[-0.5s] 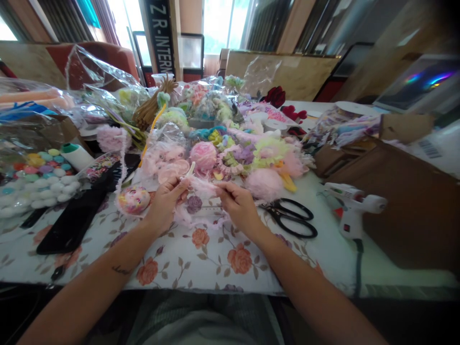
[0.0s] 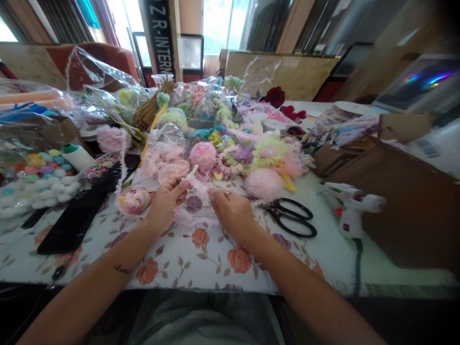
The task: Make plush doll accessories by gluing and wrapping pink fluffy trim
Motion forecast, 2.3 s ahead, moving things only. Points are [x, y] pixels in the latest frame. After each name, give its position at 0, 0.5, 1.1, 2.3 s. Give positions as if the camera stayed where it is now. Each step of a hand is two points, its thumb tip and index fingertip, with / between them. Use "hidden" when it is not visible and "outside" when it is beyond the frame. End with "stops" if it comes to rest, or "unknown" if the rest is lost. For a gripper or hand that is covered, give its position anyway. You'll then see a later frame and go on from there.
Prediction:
pink fluffy trim with white strip: [201, 189] [205, 198] [206, 192] [194, 187]
left hand: [191, 181]/[189, 183] [194, 195]/[199, 197] [199, 196]/[203, 184] [168, 168]/[163, 179]
right hand: [214, 197]/[209, 195] [215, 197]/[216, 202] [216, 191]/[214, 192] [215, 195]/[216, 191]

